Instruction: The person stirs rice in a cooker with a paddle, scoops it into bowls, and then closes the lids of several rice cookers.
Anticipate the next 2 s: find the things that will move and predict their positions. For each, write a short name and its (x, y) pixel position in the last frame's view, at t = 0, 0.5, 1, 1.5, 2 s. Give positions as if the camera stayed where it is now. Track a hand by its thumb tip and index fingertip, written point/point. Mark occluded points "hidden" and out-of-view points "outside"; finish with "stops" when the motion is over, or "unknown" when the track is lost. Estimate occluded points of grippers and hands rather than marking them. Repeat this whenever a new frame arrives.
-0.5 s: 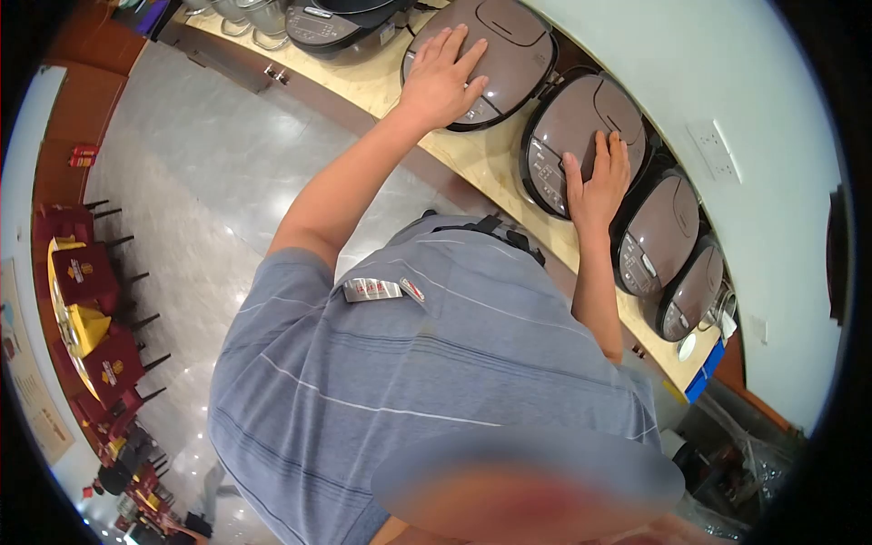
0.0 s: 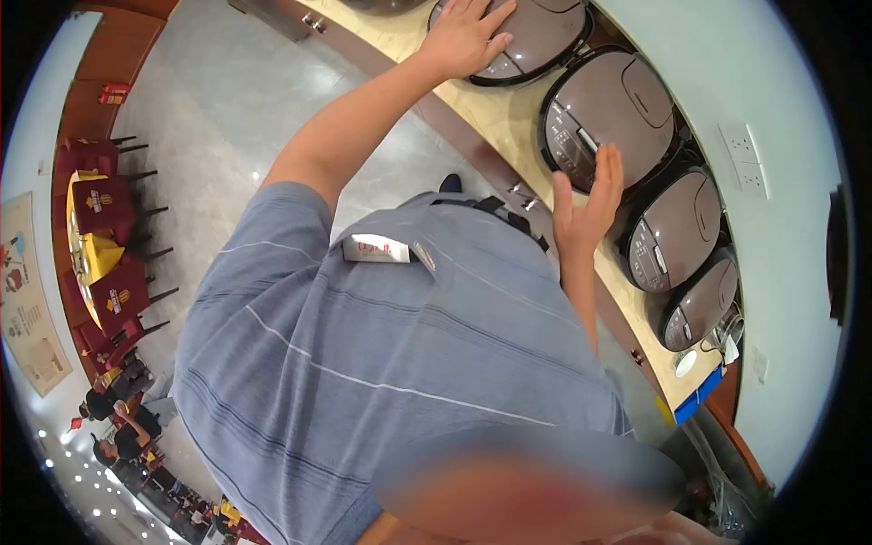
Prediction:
left hand: (508, 40)/(508, 1) (505, 24)/outside outside outside outside
right hand: (558, 174)/(602, 149) (526, 188)/(550, 156) (468, 58)/(502, 25) (438, 38)/(476, 7) (401, 31)/outside

